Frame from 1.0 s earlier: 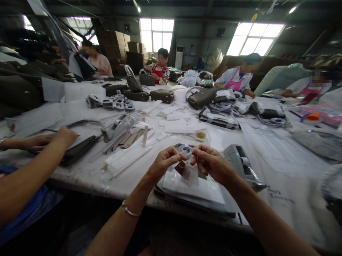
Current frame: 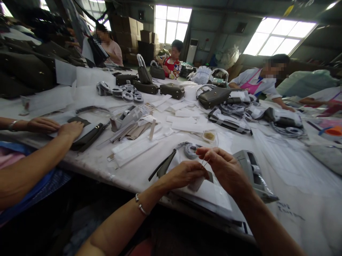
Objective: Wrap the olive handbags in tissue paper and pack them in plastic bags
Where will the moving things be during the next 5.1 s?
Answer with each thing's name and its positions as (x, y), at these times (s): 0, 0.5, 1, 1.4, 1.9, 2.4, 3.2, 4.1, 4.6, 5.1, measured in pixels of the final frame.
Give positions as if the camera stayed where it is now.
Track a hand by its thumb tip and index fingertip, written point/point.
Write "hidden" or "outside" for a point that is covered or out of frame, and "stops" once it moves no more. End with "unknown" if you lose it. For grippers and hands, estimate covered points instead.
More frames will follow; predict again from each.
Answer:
small hang tag with string: (196, 182) (207, 173) (197, 169) (186, 163) (183, 156) (180, 144) (173, 146) (166, 150) hidden hidden
left hand: (209, 174)/(210, 181) (174, 144)/(176, 143) (174, 148)/(178, 147) (172, 149)/(176, 149) (173, 144)/(173, 146) (172, 140)/(171, 143) (173, 141)/(174, 140) (171, 139)/(171, 148) (177, 149)/(173, 149) (171, 157)/(171, 158)
right hand: (208, 153)/(206, 159) (192, 148)/(191, 150) (179, 155)/(178, 155) (175, 151)/(177, 152) (186, 158)/(179, 150) (178, 144)/(180, 145) (172, 143)/(174, 144) (183, 139)/(183, 137) (237, 210)/(227, 199) (220, 201)/(207, 201)

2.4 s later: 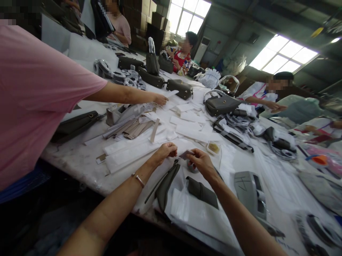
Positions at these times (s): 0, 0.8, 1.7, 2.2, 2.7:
olive handbag wrapped in white tissue: (194, 200) (194, 200) (194, 200) (192, 200) (200, 209)
small hang tag with string: (186, 155) (177, 154) (171, 161) hidden hidden
left hand: (179, 148)/(176, 151) (179, 149)/(179, 147) (181, 150)/(177, 159) (181, 158)/(176, 156) (176, 171)/(175, 171)
right hand: (186, 155)/(187, 156) (176, 151)/(179, 152) (192, 150)/(191, 147) (254, 255)/(236, 233) (232, 239)/(213, 231)

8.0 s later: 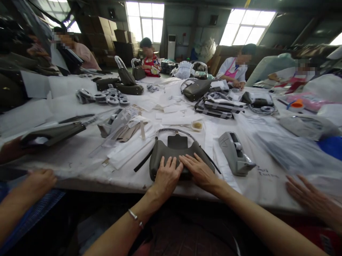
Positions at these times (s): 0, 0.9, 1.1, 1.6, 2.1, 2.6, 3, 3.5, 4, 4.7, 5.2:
olive handbag with gold clasp: (179, 158) (181, 158) (180, 157) (181, 156) (177, 157) (176, 151) (175, 148) (182, 157) stops
white tissue paper sheet: hidden hidden hidden hidden hidden (145, 102) (153, 96) (181, 142) (182, 146) (182, 152) (180, 154)
left hand: (177, 172)/(182, 163) (176, 178)/(174, 159) (171, 181)/(169, 161) (170, 159)/(172, 147) (163, 145)/(165, 142) (155, 113)/(153, 109) (144, 94)/(146, 93) (159, 156)/(168, 157) (181, 168)/(178, 160) (182, 168)/(183, 168) (185, 175)/(183, 174)
right hand: (190, 173)/(178, 159) (180, 165)/(174, 156) (178, 170)/(171, 157) (177, 168)/(170, 156) (174, 173)/(166, 158) unknown

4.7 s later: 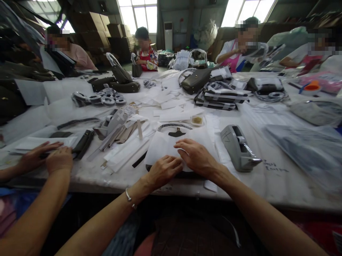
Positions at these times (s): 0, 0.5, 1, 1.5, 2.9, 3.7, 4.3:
left hand: (180, 168)/(181, 168) (184, 176)/(181, 174) (178, 162)/(180, 160) (178, 161)/(178, 160) (181, 166)/(179, 160) (179, 162)/(180, 161) (181, 159)/(180, 161)
right hand: (182, 150)/(174, 147) (178, 159)/(173, 154) (180, 159)/(177, 154) (183, 158)/(181, 160) (182, 163)/(176, 161) (181, 162)/(179, 163) (182, 163)/(179, 164)

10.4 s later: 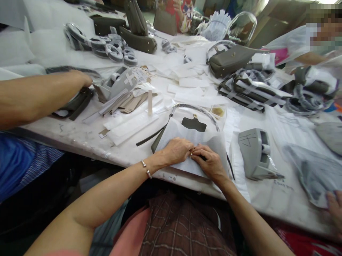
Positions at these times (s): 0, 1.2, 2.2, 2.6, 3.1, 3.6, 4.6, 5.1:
left hand: (190, 152)/(192, 154) (189, 152)/(189, 152) (188, 150)/(188, 151) (187, 146)/(188, 147) (190, 152)/(191, 152) (187, 149)/(187, 149) (190, 147)/(191, 151) (206, 162)/(204, 170)
right hand: (192, 155)/(191, 157) (193, 155)/(190, 155) (193, 155)/(190, 156) (195, 154)/(193, 154) (198, 153)/(195, 151) (196, 155)/(193, 148) (198, 151)/(195, 146) (200, 150)/(195, 144)

